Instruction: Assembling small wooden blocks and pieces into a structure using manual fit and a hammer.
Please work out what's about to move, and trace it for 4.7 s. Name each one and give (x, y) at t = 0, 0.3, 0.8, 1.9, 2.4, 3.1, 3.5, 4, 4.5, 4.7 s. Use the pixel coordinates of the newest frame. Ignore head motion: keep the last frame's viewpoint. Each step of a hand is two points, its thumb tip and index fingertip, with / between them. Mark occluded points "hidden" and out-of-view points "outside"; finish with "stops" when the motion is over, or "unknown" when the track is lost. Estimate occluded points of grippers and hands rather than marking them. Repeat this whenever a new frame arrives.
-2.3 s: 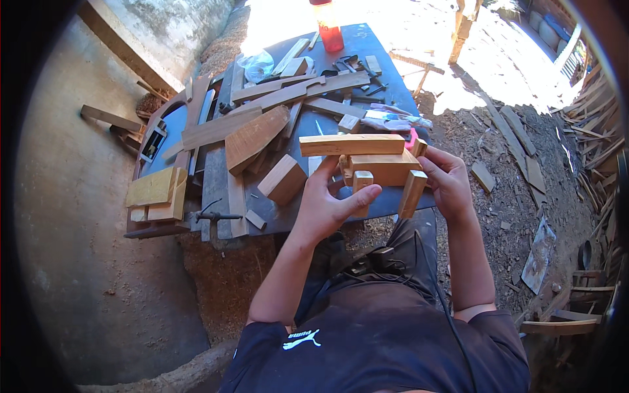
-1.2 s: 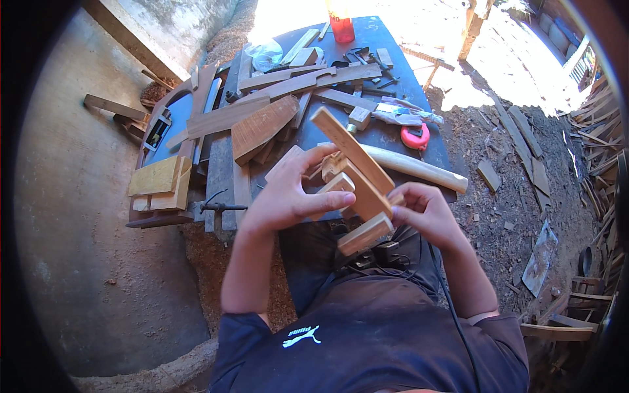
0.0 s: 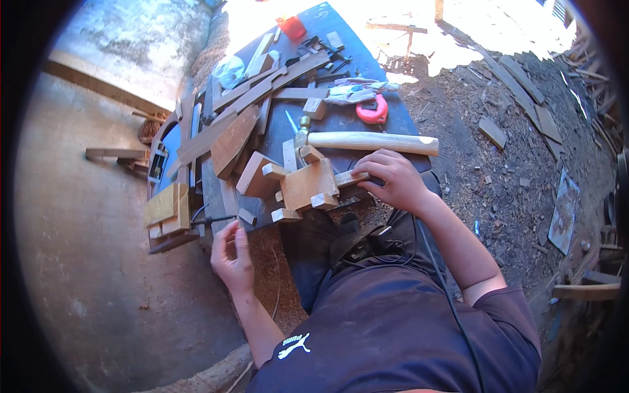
four-legged wooden structure with long top bar: (310, 184) (306, 185) (302, 220) (299, 196) (282, 188) (276, 180) (291, 175) stops
left hand: (244, 232)/(235, 222) (296, 225)/(275, 201) (272, 221)/(258, 192) (297, 207)/(293, 192) (276, 189)/(288, 176) (264, 186)/(281, 175) (285, 182)/(271, 159) (273, 212)/(261, 199) (295, 234)/(302, 246) (303, 229)/(306, 242)
right hand: (362, 185)/(357, 174) (364, 184)/(356, 175) (377, 187)/(370, 190) (344, 184)/(348, 160) (337, 148)/(334, 112) (333, 180)/(326, 138) (340, 171)/(334, 137) (363, 127)/(351, 119) (356, 135)/(372, 149) (361, 134)/(379, 149)

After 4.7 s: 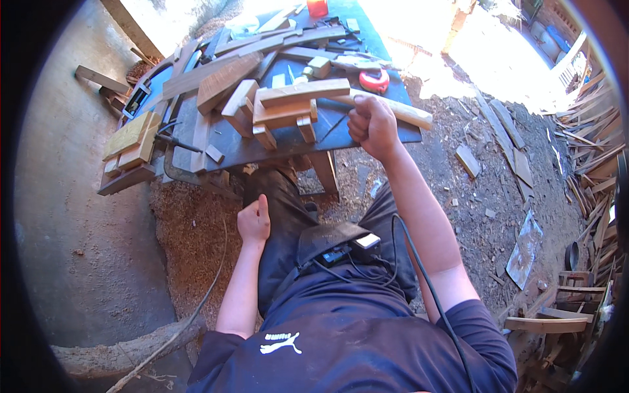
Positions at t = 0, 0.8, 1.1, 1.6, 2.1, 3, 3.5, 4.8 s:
small thin wooden block: (214, 153) (214, 153) (214, 153) (214, 153) (214, 153) (211, 156) (210, 157) (318, 89)
left hand: (264, 195)/(263, 214) (261, 201)/(263, 221) (259, 201)/(261, 220) (260, 198)/(265, 216) (293, 338)/(312, 301) (234, 149)/(227, 153) (213, 161)/(203, 151) (311, 103)/(309, 85)
right hand: (358, 98)/(371, 115) (341, 92)/(339, 66) (347, 96)/(343, 75) (347, 93)/(340, 76) (348, 89)/(344, 74) (355, 92)/(348, 74) (361, 91)/(351, 78) (320, 107)/(323, 86)

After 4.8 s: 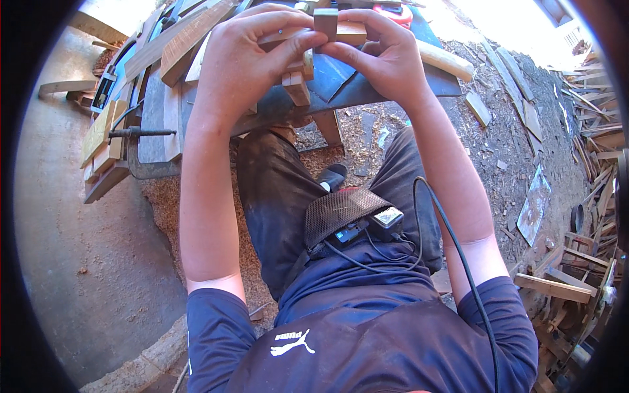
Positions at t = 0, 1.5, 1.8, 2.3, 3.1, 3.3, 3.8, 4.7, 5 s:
four-legged wooden structure with long top bar: (292, 47) (295, 43) (296, 44) (295, 44) (295, 47) (294, 45) (295, 50) (292, 57) (281, 67)
small thin wooden block: (325, 25) (337, 26) (337, 23) (337, 24) (327, 29) (324, 29) (324, 33) (363, 15) (337, 29)
left hand: (317, 43)/(309, 21) (329, 46)/(318, 25) (322, 46)/(314, 23) (328, 46)/(325, 24) (323, 51)/(313, 27) (317, 50)/(303, 27) (325, 53)/(315, 15) (316, 62)/(317, 31) (304, 68)/(311, 39)
right hand: (328, 49)/(328, 22) (341, 48)/(341, 17) (348, 37)/(341, 18) (357, 33)/(346, 19) (345, 41)/(342, 20) (343, 42)/(341, 21) (341, 49)/(342, 27) (367, 31)/(363, 25) (349, 42)/(348, 39)

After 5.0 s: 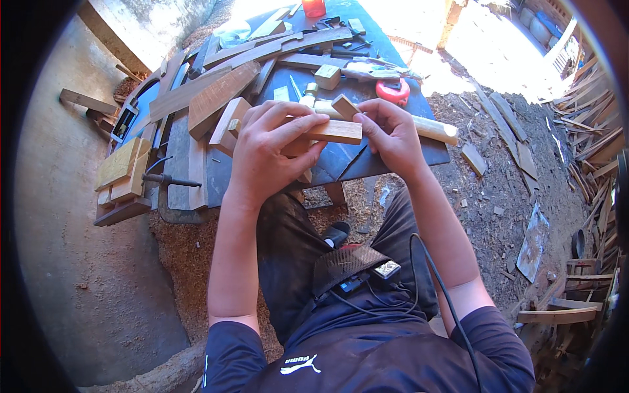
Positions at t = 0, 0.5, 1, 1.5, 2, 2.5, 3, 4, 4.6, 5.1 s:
four-legged wooden structure with long top bar: (298, 140) (287, 140) (290, 150) (286, 142) (301, 123) (283, 128) (283, 128) (285, 127) (287, 139) (295, 137)
small thin wooden block: (346, 108) (336, 112) (328, 144) (320, 136) (337, 104) (337, 100) (371, 92) (368, 94) (367, 100) (291, 70)
left hand: (318, 144)/(325, 119) (302, 154)/(316, 129) (319, 161)/(313, 130) (315, 153)/(309, 124) (336, 119)/(321, 98) (268, 219)/(256, 204) (251, 184)/(235, 165) (273, 150)/(242, 119) (264, 156)/(245, 129) (270, 153)/(253, 129)
right hand: (355, 119)/(354, 115) (351, 128)/(342, 112) (348, 137)/(331, 125) (357, 127)/(338, 113) (354, 119)/(356, 77) (338, 122)/(344, 81) (380, 103)/(377, 77) (380, 104)/(375, 80) (378, 113)/(374, 86) (337, 84)/(349, 66)

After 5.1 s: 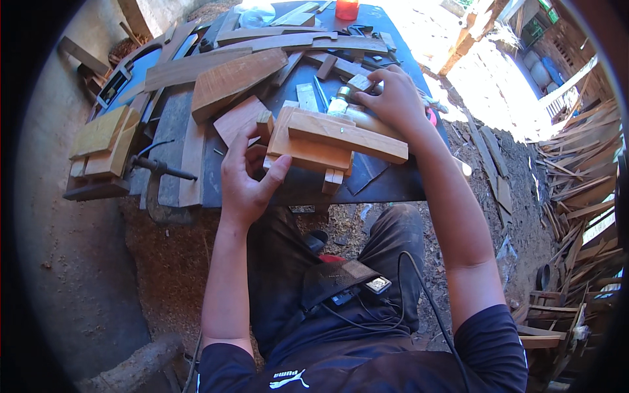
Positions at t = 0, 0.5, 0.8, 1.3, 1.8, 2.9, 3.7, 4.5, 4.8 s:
four-legged wooden structure with long top bar: (314, 144) (309, 138) (308, 134) (304, 133) (300, 130) (295, 118) (293, 113) (309, 128) (311, 134)
wooden cube block: (361, 84) (392, 127) (378, 124) (388, 118) (404, 141) (352, 121) (420, 83) (326, 96) (278, 98)
left hand: (288, 158)/(268, 125) (281, 150)/(262, 119) (282, 146)/(261, 116) (277, 144)/(259, 115) (272, 141)/(255, 111) (267, 133)/(249, 109) (256, 134)/(246, 111) (286, 148)/(258, 116) (293, 153)/(262, 118)
right hand: (359, 96)/(372, 80) (394, 148)/(400, 109) (373, 152)/(392, 103) (385, 145)/(407, 101) (405, 161)/(421, 141) (355, 131)/(369, 105) (425, 93)/(434, 67) (333, 98)/(336, 73) (284, 109)/(289, 83)

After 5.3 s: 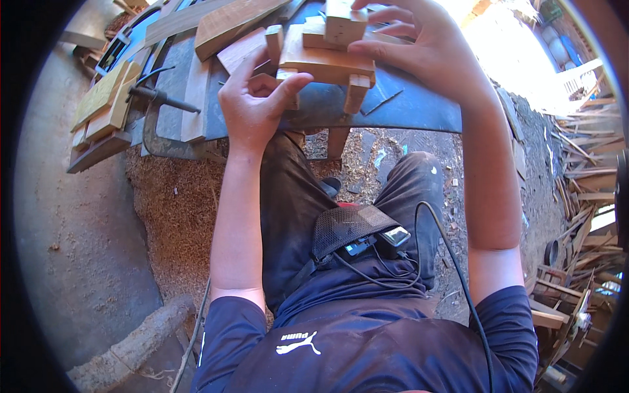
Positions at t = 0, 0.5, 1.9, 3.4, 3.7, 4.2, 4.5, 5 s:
four-legged wooden structure with long top bar: (326, 57) (337, 73) stops
wooden cube block: (345, 23) (345, 58) (309, 24) hidden (279, 37) stops
short pale wooden slat: (331, 25) (331, 25) (331, 25) (319, 40) (363, 3) (411, 60) (395, 68) (381, 66)
left hand: (309, 76)/(277, 47) (338, 76)/(290, 15) (316, 12)/(309, 0) (287, 54)/(311, 47) (321, 32)/(335, 8) (412, 73)/(385, 40) (409, 78)/(367, 43) (379, 28)/(324, 4)
right hand: (358, 33)/outside (445, 72)/(440, 64) (428, 90)/(422, 89) (426, 102)/(419, 101) (426, 101)/(418, 100) (426, 94)/(417, 94) (428, 95)/(419, 94) (429, 90)/(419, 87)

